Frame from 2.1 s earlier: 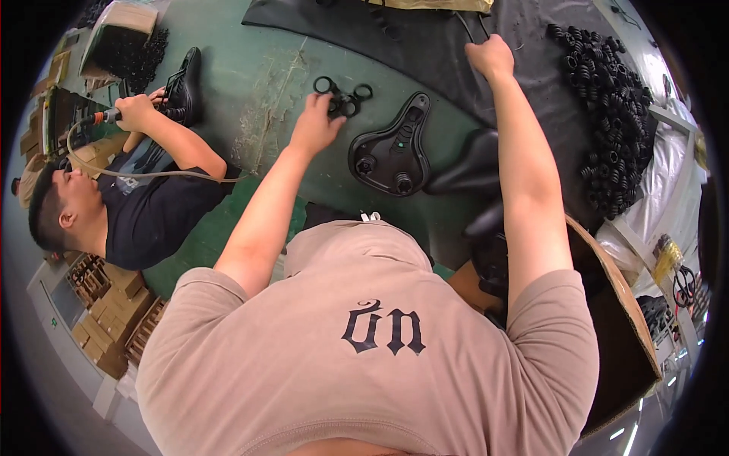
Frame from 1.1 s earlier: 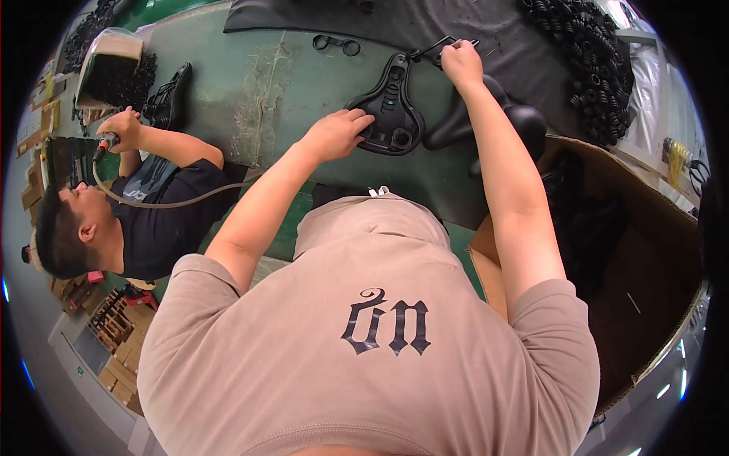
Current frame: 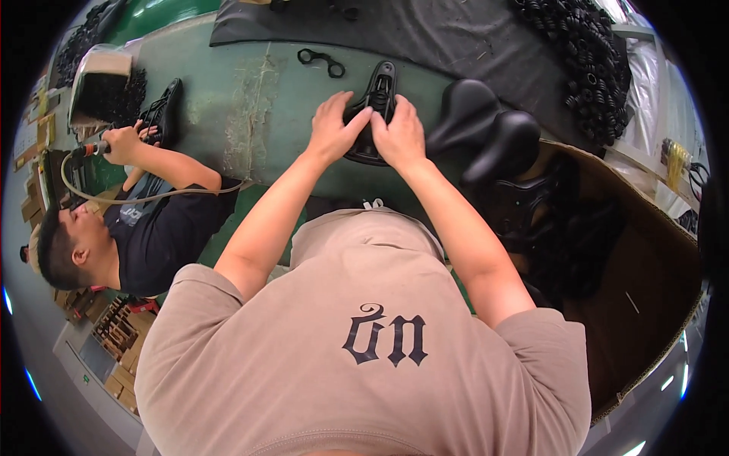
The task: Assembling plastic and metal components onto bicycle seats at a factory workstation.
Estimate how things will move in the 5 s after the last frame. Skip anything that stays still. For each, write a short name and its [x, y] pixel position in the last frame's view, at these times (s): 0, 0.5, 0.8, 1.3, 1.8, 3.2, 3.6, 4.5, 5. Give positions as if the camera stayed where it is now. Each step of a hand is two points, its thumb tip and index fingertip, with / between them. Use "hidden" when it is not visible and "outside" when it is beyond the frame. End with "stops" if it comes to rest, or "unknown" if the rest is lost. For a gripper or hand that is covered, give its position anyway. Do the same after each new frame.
black bicycle saddle: [374, 116] [374, 116] [319, 136] [168, 116] stops
black bicycle saddle: [462, 114] [462, 114] [454, 130] [398, 139] [385, 113] [383, 117] [385, 123] stops
black metal saddle rail: [371, 119] [374, 113] [314, 137] [264, 83] hidden hidden hidden hidden hidden
black plastic double-ring connector: [320, 63] [320, 63] [320, 63] [320, 63] [320, 63] [320, 63] [257, 55] [313, 89] [297, 101]
left hand: [370, 120]/[357, 100] [353, 111]/[349, 112] [289, 142]/[291, 141] [344, 90]/[357, 120] [354, 125]/[346, 115] [358, 157]/[359, 145] [262, 74]/[256, 56] [308, 116]/[298, 102] [297, 125]/[286, 112]
right hand: [379, 114]/[399, 95] [430, 85]/[450, 69] [459, 125]/[475, 97] [388, 166]/[389, 127] [432, 77]/[438, 74] [383, 162]/[389, 143] [445, 109]/[459, 87] outside outside

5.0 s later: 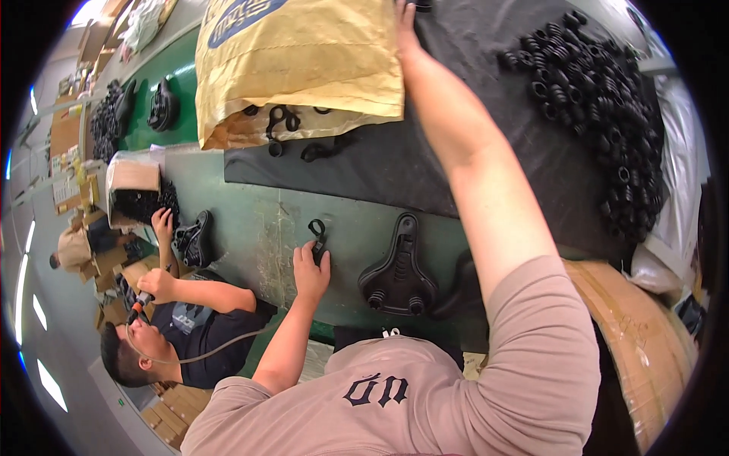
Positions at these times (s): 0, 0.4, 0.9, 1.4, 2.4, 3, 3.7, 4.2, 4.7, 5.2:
black bicycle saddle: [399, 274] [399, 274] [399, 274] [399, 274] [399, 274] [399, 274] [402, 273] [405, 264] [409, 253] [338, 260]
black bicycle saddle: [465, 287] [465, 287] [465, 287] [465, 287] [465, 287] [465, 287] [465, 287] [465, 287] [465, 287] [489, 368]
black metal saddle rail: hidden hidden hidden hidden [484, 211] [459, 271] [450, 264] [406, 258] [409, 251] [333, 260]
black plastic double-ring connector: [318, 239] [338, 231] [342, 221] [342, 221] [341, 237] [342, 230] [390, 274] [406, 267] hidden hidden
bunch of black double-ring connectors: hidden hidden [359, 148] [349, 143] [365, 226] stops
left hand: [323, 254]/[311, 242] [331, 245]/[326, 230] [355, 158]/[323, 137] [340, 115]/[312, 113] [328, 240]/[325, 228] [327, 240]/[323, 221] [385, 288]/[390, 270] [398, 283]/[390, 252] [393, 233]/[385, 225] [316, 270]/[311, 258]
right hand: [384, 13]/[351, 13] [359, 78]/[339, 71] [392, 61]/[398, 47] [350, 86]/[343, 69] [475, 203]/[465, 199] [458, 275]/[481, 254] [438, 250]/[438, 250] [397, 247]/[426, 226] [426, 238]/[445, 216] [526, 291]/[537, 265]

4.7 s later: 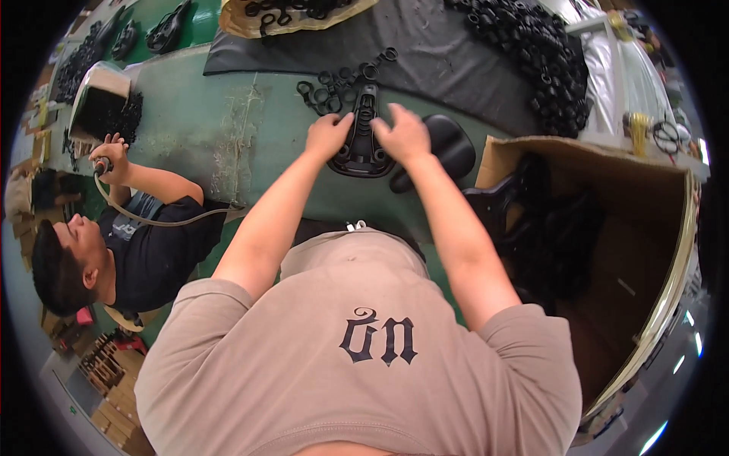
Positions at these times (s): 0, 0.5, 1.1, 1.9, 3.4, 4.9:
black bicycle saddle: [362, 139] [289, 164] [233, 381] hidden hidden hidden
black bicycle saddle: [444, 150] [470, 153] [363, 415] hidden hidden hidden
black metal saddle rail: [362, 139] [284, 165] [232, 381] hidden hidden hidden
left hand: [347, 120]/[338, 120] [266, 177]/[261, 169] [253, 396]/[189, 420] outside [349, 352]/[351, 345] [368, 326]/[355, 322]
right hand: [379, 121]/[395, 103] [481, 150]/[485, 138] [389, 145]/[389, 120] [341, 260]/[327, 247] [304, 356]/[300, 352] [350, 345]/[352, 344]

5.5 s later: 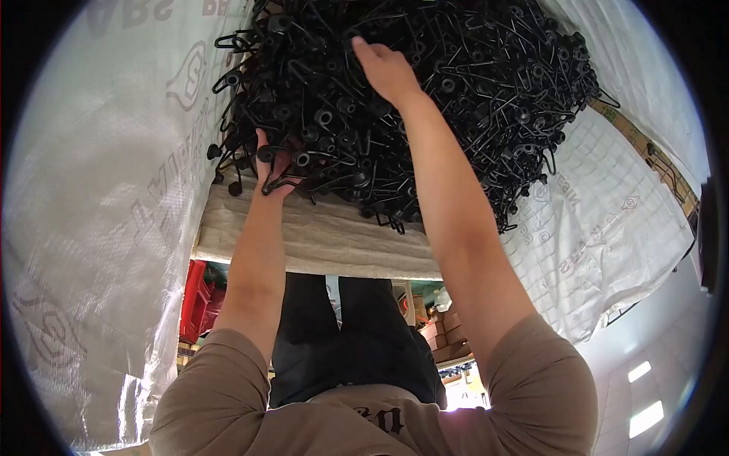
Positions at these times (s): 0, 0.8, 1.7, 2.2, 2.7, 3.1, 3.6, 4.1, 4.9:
bunch of black metal saddle rails: [325, 114] [326, 114] [316, 130] [337, 133] [355, 152] [392, 195] [487, 374] outside [255, 432]
left hand: [254, 130]/[296, 121] [267, 125]/[303, 122] [274, 132]/[301, 124] [288, 138]/[308, 128] [302, 149]/[322, 144] [333, 215]/[357, 206] [407, 434]/[449, 414] outside [274, 439]/[265, 437]
right hand: [355, 47]/[366, 53] [320, 45]/[360, 38] [315, 77]/[334, 67] [324, 79]/[350, 72] [364, 88]/[382, 91] [444, 137]/[446, 143] [600, 397]/[596, 363] outside [244, 443]/[242, 438]

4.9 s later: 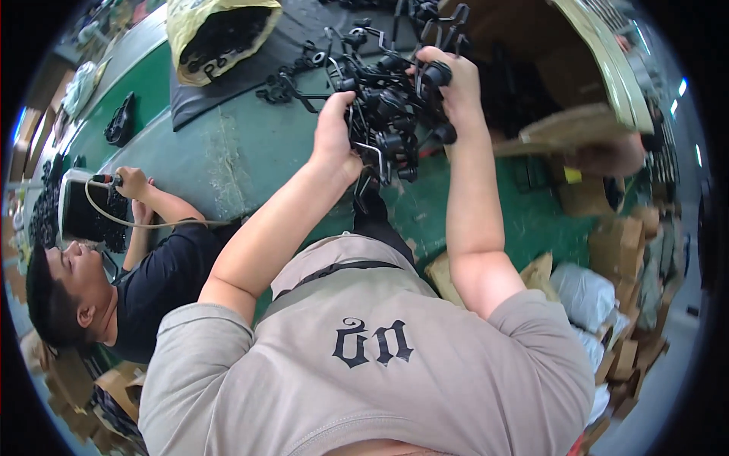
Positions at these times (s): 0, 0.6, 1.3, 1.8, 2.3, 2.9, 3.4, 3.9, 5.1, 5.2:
black bicycle saddle: hidden hidden [460, 84] [444, 82] [418, 99] [388, 119] [381, 122] stops
black bicycle saddle: hidden [435, 101] [435, 101] [435, 101] [398, 145] [327, 156] [324, 168] stops
bunch of black metal saddle rails: [387, 97] [336, 41] stops
bunch of black double-ring connectors: [285, 82] [285, 82] [285, 82] [285, 82] [285, 82] [285, 82] [285, 82] [278, 98] [267, 106] [267, 106]
pair of black coil springs: hidden hidden hidden hidden hidden hidden hidden [410, 42] [358, 86] [342, 113]
left hand: [346, 97]/[371, 101] [311, 26]/[328, 28] [379, 148]/[377, 141] [353, 147]/[344, 139] [371, 164]/[366, 146] [301, 187]/[290, 176] [301, 132]/[296, 121] [272, 114]/[273, 107] [339, 120]/[335, 111] [341, 129]/[338, 117]
right hand: [417, 57]/[414, 64] [318, 17]/[328, 18] [457, 108]/[464, 111] [426, 105]/[433, 93] [403, 125]/[399, 101] [380, 104]/[377, 105] [413, 42]/[439, 33] [407, 56]/[413, 54] [357, 112]/[355, 95] [346, 133]/[338, 107]

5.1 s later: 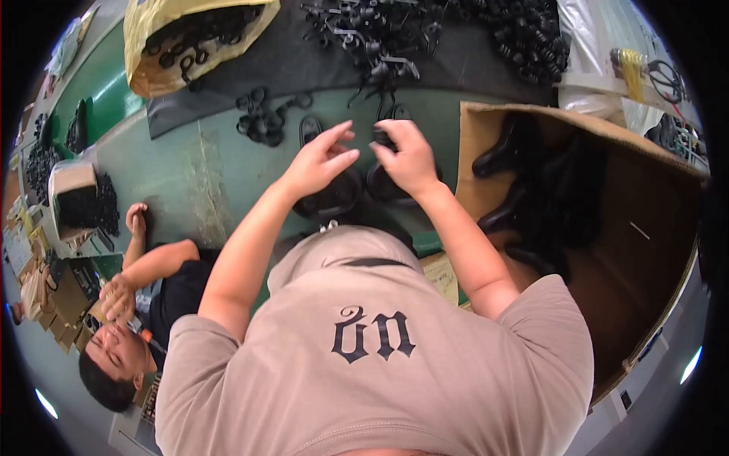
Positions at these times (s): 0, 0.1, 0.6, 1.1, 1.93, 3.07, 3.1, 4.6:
black bicycle saddle: [393, 173] [393, 173] [393, 173] [393, 173] [393, 173] [393, 173] [393, 173] [351, 164]
black bicycle saddle: [326, 182] [326, 182] [321, 166] [326, 168] [325, 174] [321, 168] [323, 167] [228, 185]
black metal saddle rail: hidden hidden hidden hidden hidden [354, 140] [350, 135] [221, 184]
black plastic double-ring connector: hidden hidden hidden hidden [286, 165] [308, 189] [310, 188] hidden
pair of black coil springs: [384, 139] [349, 178] [321, 200] [323, 198] [320, 207] [320, 207] [320, 207] hidden
left hand: [349, 161]/[349, 139] [349, 172]/[350, 150] [317, 203]/[317, 187] [287, 155]/[282, 140] [273, 169]/[266, 167] [311, 200]/[304, 181] [311, 200]/[305, 181] [225, 211]/[225, 209]
right hand: [376, 151]/[381, 128] [353, 180]/[351, 151] [331, 189]/[346, 189] [332, 180]/[340, 176] outside [353, 126]/[350, 141] [347, 119]/[344, 134] [377, 179]/[381, 159]

